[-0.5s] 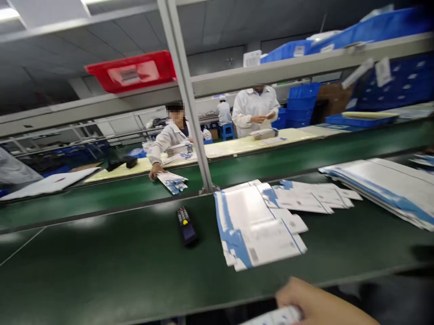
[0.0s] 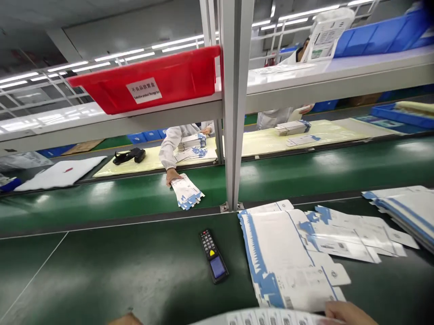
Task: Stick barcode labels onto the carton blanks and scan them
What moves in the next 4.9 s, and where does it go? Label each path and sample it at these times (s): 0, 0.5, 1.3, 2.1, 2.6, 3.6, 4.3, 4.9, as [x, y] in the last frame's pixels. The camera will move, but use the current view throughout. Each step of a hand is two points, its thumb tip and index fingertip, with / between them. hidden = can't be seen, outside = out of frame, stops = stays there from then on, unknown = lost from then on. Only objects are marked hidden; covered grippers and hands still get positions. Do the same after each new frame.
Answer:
black handheld barcode scanner: [213, 255] [213, 255] [213, 255] [213, 255] [213, 255] [212, 247] [90, 254] [101, 244]
long strip of barcode labels: outside outside [217, 306] [216, 304] outside [182, 290] stops
stack of small white-and-blue carton blanks: [187, 191] [187, 191] [166, 188] [161, 253] [162, 250] [179, 248] [182, 249] [182, 250]

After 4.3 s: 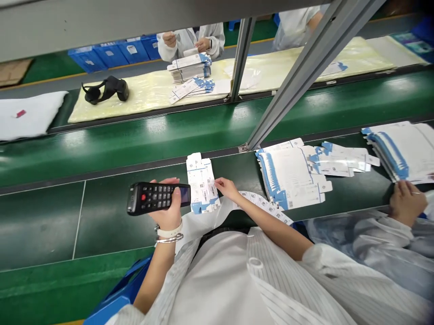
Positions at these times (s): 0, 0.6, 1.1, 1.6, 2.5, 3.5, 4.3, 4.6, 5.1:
black handheld barcode scanner: [159, 197] [166, 188] [178, 191] [179, 190] [174, 188] [141, 201] [183, 185] [160, 191] [115, 213]
left hand: [174, 191]/[152, 183] [179, 185]/[142, 178] [194, 190]/[153, 186] [194, 191]/[156, 189] [195, 185]/[153, 188] [169, 189]/[115, 198] [199, 184]/[163, 183] [181, 187]/[139, 192] [141, 203]/[93, 219]
right hand: [217, 183]/[215, 183] [197, 178]/[204, 169] [200, 176]/[205, 177] [200, 176]/[204, 177] [206, 180]/[212, 175] [202, 176]/[204, 179] [207, 182]/[212, 178] [211, 180]/[213, 179] [214, 176]/[217, 177]

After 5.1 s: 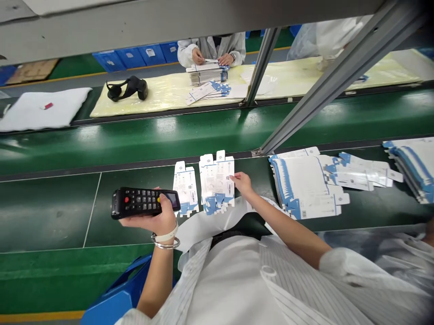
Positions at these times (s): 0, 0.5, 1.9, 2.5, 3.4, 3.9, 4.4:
black handheld barcode scanner: [144, 201] hidden [139, 206] [177, 190] [190, 186] [144, 206] [166, 195]
stack of small white-and-blue carton blanks: [222, 183] [213, 184] [215, 185] [213, 185] stops
right hand: [228, 177]/[231, 178] [221, 180]/[223, 178] [224, 182]/[228, 182] [223, 182]/[224, 181] [222, 182]/[222, 182] [227, 184]/[226, 184] [217, 185]/[217, 182]

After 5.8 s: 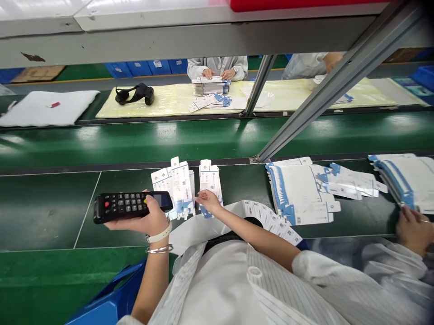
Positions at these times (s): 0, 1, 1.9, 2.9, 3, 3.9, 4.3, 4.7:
black handheld barcode scanner: [132, 205] [184, 186] [190, 186] [147, 199] [144, 201] [195, 186] [192, 188] [184, 190]
left hand: [153, 199]/[105, 212] [198, 187]/[167, 182] [202, 188]/[174, 182] [164, 195]/[123, 201] [161, 197]/[119, 204] [205, 187]/[178, 182] [203, 188]/[175, 183] [196, 190]/[163, 189]
right hand: [200, 199]/[203, 196] [214, 208]/[218, 194] [219, 208]/[226, 197] [211, 206]/[213, 208] [200, 206]/[203, 209] [222, 212]/[221, 203] [221, 203]/[221, 204] [222, 206]/[223, 205]

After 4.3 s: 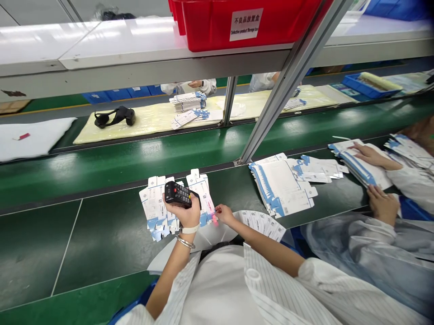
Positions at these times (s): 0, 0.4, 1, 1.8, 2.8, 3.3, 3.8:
black handheld barcode scanner: [181, 195] [174, 198] [138, 217] [177, 197] [125, 227] [150, 209] [185, 185]
left hand: [192, 193]/[164, 193] [185, 196]/[153, 200] [157, 209]/[110, 221] [189, 196]/[159, 198] [141, 219]/[90, 239] [163, 204]/[123, 213] [197, 186]/[172, 181]
right hand: [213, 209]/[214, 210] [215, 211]/[215, 210] [200, 215]/[205, 203] [217, 216]/[214, 210] [208, 218]/[210, 220] [200, 216]/[200, 210] [212, 227]/[205, 220]

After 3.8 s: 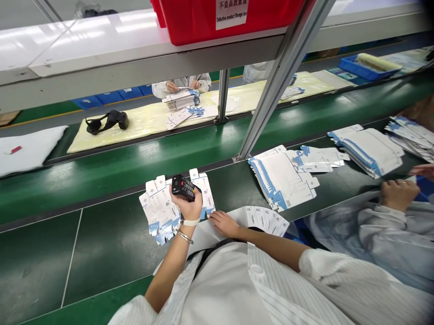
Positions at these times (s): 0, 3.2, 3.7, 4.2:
black handheld barcode scanner: [184, 188] [219, 211] stops
stack of small white-and-blue carton blanks: [203, 193] [170, 206] [168, 208] [163, 208]
left hand: [196, 189]/[169, 186] [170, 207]/[168, 207] [170, 217]/[167, 212] [170, 208]/[166, 207]
right hand: [215, 227]/[207, 220] [173, 204]/[174, 203] [203, 179]/[200, 181] [193, 181]/[191, 180]

